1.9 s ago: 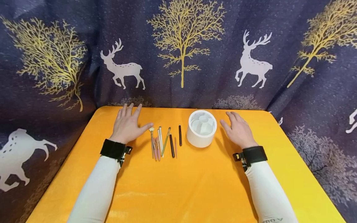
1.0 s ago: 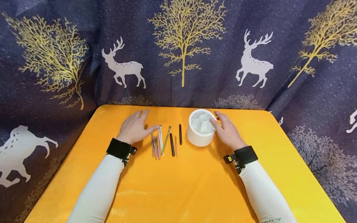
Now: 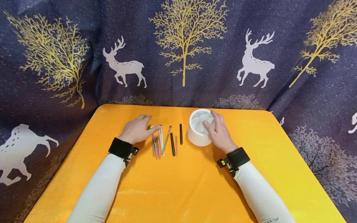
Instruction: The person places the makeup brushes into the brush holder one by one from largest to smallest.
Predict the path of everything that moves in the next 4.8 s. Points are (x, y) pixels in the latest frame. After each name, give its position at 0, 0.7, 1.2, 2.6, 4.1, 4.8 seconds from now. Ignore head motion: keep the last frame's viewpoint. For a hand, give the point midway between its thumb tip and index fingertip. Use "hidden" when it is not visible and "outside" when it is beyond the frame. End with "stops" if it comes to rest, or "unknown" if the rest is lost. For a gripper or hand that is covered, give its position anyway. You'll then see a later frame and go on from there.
white fan makeup brush: (153, 142) (153, 142) (153, 142) (153, 142) (149, 140) (151, 131)
left hand: (155, 121) (154, 135) (154, 137) (152, 140) (153, 139) (149, 129)

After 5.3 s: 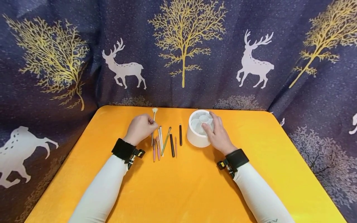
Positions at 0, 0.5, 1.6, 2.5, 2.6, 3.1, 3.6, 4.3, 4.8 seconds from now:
white fan makeup brush: (153, 126) (160, 122) (177, 116) (183, 111) (183, 109) (183, 107) (183, 105) (189, 108) (191, 120)
left hand: (153, 125) (158, 121) (175, 114) (183, 110) (182, 109) (181, 107) (182, 106) (188, 108) (187, 103)

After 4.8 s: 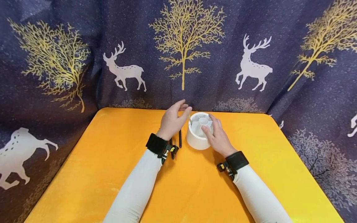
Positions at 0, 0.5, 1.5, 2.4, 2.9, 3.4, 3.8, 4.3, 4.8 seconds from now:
left hand: (187, 105) (172, 101) (168, 111) (159, 125) (157, 131) (153, 138) (154, 145) (154, 146) (154, 148)

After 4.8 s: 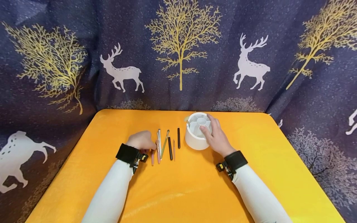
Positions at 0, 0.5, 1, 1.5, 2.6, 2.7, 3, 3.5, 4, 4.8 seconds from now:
slim pink makeup brush: (153, 154) (150, 151) (149, 149) (150, 141) (161, 125) (163, 123) (167, 120) (171, 117) (177, 115) (184, 111)
left hand: (152, 149) (152, 148) (152, 146) (151, 137) (160, 121) (162, 118) (165, 116) (169, 113) (175, 111) (182, 108)

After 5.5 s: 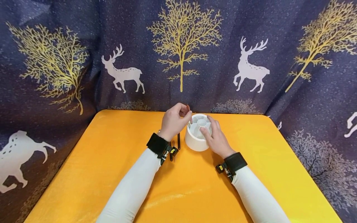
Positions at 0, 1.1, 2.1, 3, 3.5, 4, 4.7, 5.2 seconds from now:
left hand: (189, 112) (187, 110) (173, 115) (160, 122) (156, 127) (154, 138) (154, 148) (155, 150)

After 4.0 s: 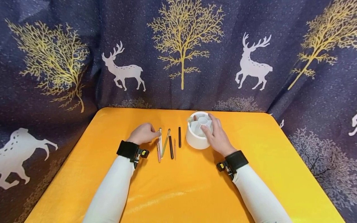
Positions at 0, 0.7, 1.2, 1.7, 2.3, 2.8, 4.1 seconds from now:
pink makeup brush: (158, 151) (158, 151) (159, 151) (158, 152) (155, 152) (153, 150) (161, 131)
left hand: (155, 136) (155, 147) (156, 148) (156, 149) (155, 149) (154, 147) (160, 130)

